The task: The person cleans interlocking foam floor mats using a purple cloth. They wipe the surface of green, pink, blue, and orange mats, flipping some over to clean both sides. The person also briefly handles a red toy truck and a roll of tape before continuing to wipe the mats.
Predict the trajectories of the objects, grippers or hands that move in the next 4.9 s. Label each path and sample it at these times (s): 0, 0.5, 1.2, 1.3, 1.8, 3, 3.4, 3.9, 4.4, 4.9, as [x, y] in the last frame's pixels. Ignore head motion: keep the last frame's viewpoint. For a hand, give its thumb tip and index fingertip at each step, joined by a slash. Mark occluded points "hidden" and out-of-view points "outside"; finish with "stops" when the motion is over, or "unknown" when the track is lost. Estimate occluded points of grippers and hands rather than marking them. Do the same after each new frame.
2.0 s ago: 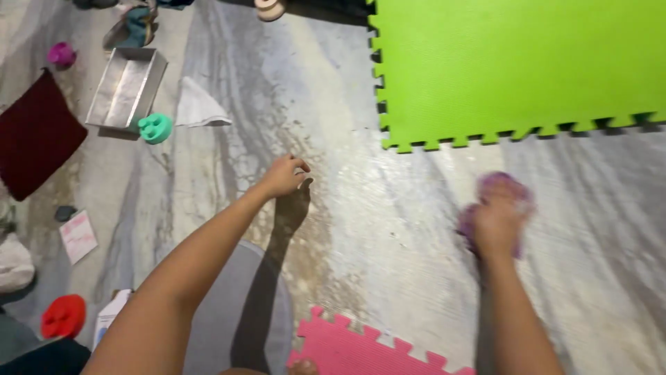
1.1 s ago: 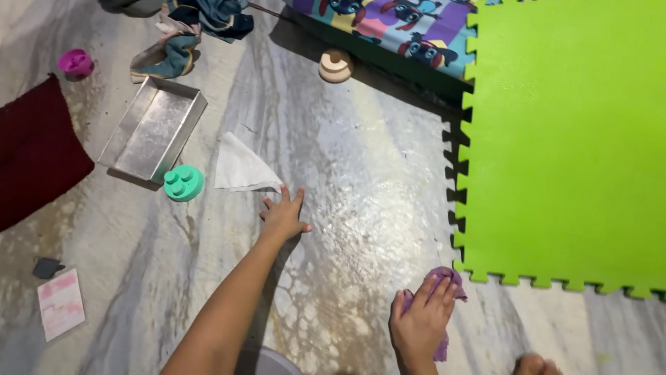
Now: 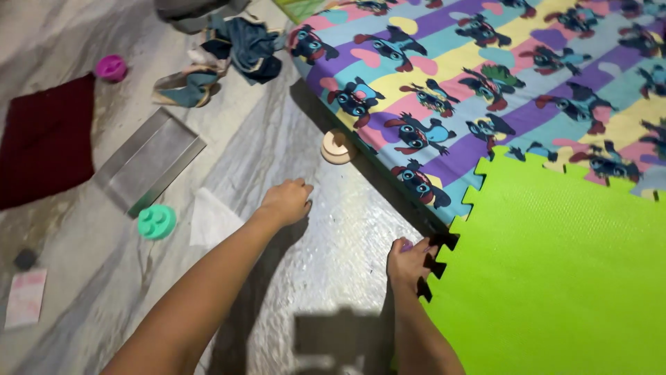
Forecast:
purple cloth: [409, 248] [413, 272] [330, 167] [361, 218] [285, 174] [294, 156] [295, 158] [293, 151] [301, 168] [293, 174]
round beige plastic toy with a hole: [337, 147] [311, 120] [214, 74] [225, 83] [255, 105] [262, 134] [257, 132] [261, 130] [258, 124] [266, 141]
left hand: [308, 206]/[308, 194] [321, 138]/[319, 116] [240, 113]/[229, 70] [250, 121]/[245, 79] [274, 136]/[276, 94] [278, 169]/[296, 131] [273, 169]/[289, 129] [273, 165]/[289, 121] [276, 158]/[289, 110] [279, 175]/[298, 133]
right hand: [404, 239]/[430, 237] [416, 219]/[432, 231] [341, 168]/[346, 162] [368, 202]/[379, 203] [307, 174]/[312, 178] [271, 160]/[289, 156] [276, 158]/[288, 167] [276, 152]/[280, 159] [313, 157]/[314, 155] [296, 170]/[298, 165]

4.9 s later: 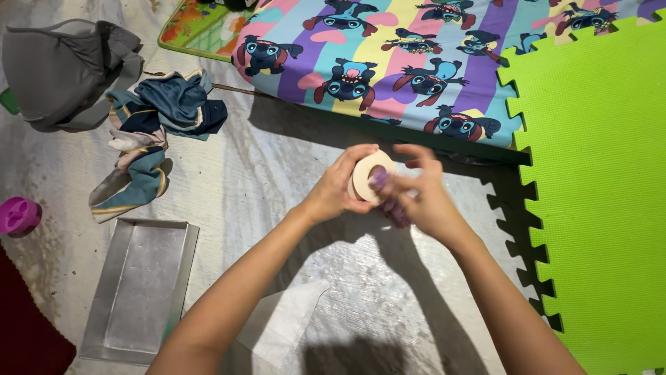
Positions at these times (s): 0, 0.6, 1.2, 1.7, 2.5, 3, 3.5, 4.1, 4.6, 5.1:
purple cloth: [389, 196] [382, 178] [374, 181] [374, 168] [375, 168] [387, 150] [382, 131] [386, 188] [407, 185] [379, 165]
round beige plastic toy with a hole: [371, 177] [372, 176] [363, 182] [365, 169] [369, 157] [371, 169] [370, 158] [372, 171] [368, 155] [364, 167]
left hand: [371, 207]/[374, 151] [372, 204]/[374, 150] [368, 209]/[366, 159] [364, 198]/[364, 145] [382, 192]/[371, 135] [382, 191]/[373, 138] [384, 178]/[369, 128] [375, 194]/[374, 138] [376, 186]/[360, 129] [374, 190]/[367, 136]
right hand: [390, 190]/[387, 184] [363, 198]/[382, 191] [366, 207]/[372, 185] [363, 190]/[366, 183] [375, 180]/[374, 180] [380, 166]/[377, 158] [384, 149]/[386, 127] [374, 186]/[384, 177] [426, 168]/[424, 160] [382, 166]/[380, 151]

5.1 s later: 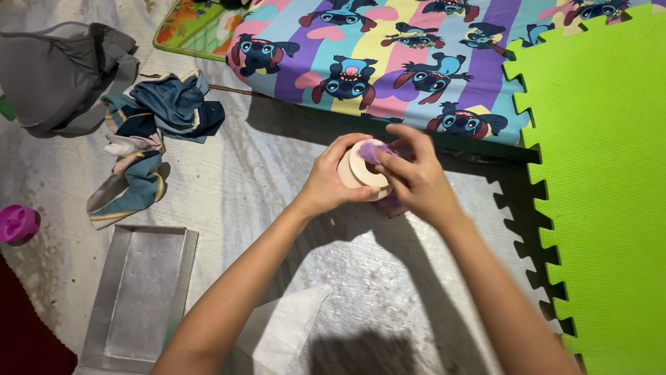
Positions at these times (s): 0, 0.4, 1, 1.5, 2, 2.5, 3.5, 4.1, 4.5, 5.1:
purple cloth: [379, 167] [383, 193] [385, 191] [399, 185] [390, 193] [380, 201] [380, 201] [380, 201] [380, 201] [550, 295]
round beige plastic toy with a hole: [364, 169] [358, 192] [353, 191] [359, 183] [366, 167] [532, 222] outside hidden hidden outside
left hand: [374, 192]/[366, 138] [358, 211]/[369, 168] [352, 211]/[362, 167] [362, 186]/[359, 160] [352, 159]/[354, 147] [508, 257]/[528, 177] outside [502, 285]/[506, 263] [384, 242]/[389, 206] [571, 285]/[574, 274]
right hand: [382, 168]/[380, 154] [388, 196]/[375, 186] [399, 197]/[379, 184] [407, 171]/[401, 154] [405, 203]/[403, 190] [524, 273]/[559, 185] outside [658, 318]/[649, 306] [491, 271]/[487, 259] [553, 315]/[610, 279]

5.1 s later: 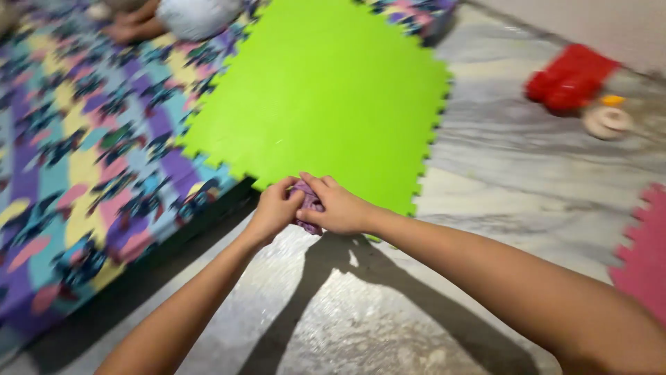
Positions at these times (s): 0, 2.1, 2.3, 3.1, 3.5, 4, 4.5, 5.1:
purple cloth: [307, 205] [646, 242] [461, 236] [387, 277] [465, 143] [534, 154] [471, 186] [549, 218]
left hand: [301, 192]/[302, 184] [435, 222]/[442, 202] [436, 205]/[434, 187] [423, 187]/[413, 174] [428, 189]/[417, 169] [438, 216]/[439, 193] [440, 198]/[428, 178] [443, 218]/[442, 199]
right hand: [299, 217]/[302, 173] [634, 236]/[640, 230] [464, 243]/[471, 226] [403, 270]/[392, 261] [459, 150]/[464, 134] [525, 157]/[524, 146] [468, 191]/[484, 174] [535, 221]/[558, 217]

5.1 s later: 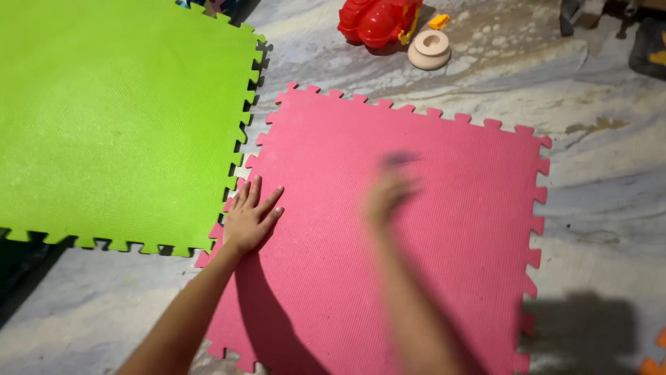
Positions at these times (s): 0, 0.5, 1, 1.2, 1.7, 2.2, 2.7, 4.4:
purple cloth: [398, 169] [534, 250] [341, 273] [325, 326] [272, 351] [560, 355] [250, 353] [299, 191]
pink foam mat: [385, 234] [385, 234] [385, 234] [385, 234] [385, 234] [387, 271] [391, 288] [327, 198]
left hand: [281, 211]/[280, 189] [275, 223]/[274, 196] [287, 316]/[296, 279] [279, 309]/[294, 281] [283, 303]/[295, 275] [218, 299]/[174, 286] [210, 360]/[215, 341] [225, 245]/[226, 222]
right hand: [385, 177]/[404, 166] [508, 273]/[517, 237] [333, 293]/[344, 269] [322, 343]/[325, 323] [267, 336]/[271, 321] [538, 359]/[551, 339] [208, 280]/[217, 311] [319, 197]/[319, 199]

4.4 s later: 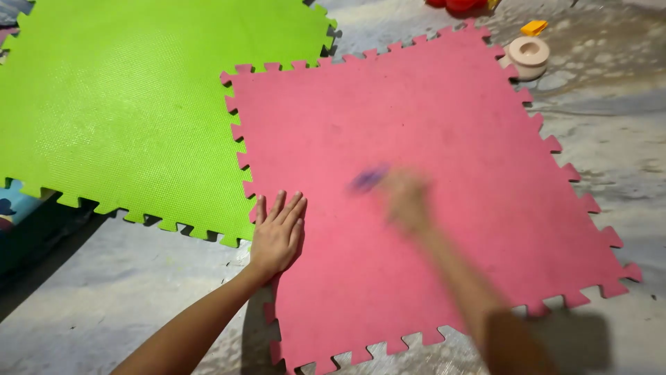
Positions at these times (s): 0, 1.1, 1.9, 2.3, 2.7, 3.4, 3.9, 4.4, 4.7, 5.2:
purple cloth: [370, 181] [310, 161] [372, 128] [379, 159] [549, 242] outside [267, 236] [563, 279] outside outside
pink foam mat: [416, 193] [416, 193] [416, 193] [416, 193] [416, 193] [413, 209] outside [252, 52] stops
left hand: [297, 222]/[301, 199] [296, 216]/[293, 207] [302, 216]/[298, 196] [297, 219]/[295, 202] [292, 231]/[288, 210] [293, 193]/[295, 187] [131, 26]/[62, 17] [514, 271]/[536, 256] outside outside
right hand: [391, 190]/[391, 193] [329, 165]/[317, 164] [391, 132]/[388, 132] [371, 211]/[373, 200] [547, 273]/[544, 257] outside/[348, 337] [279, 220]/[289, 174] [636, 251]/outside outside outside

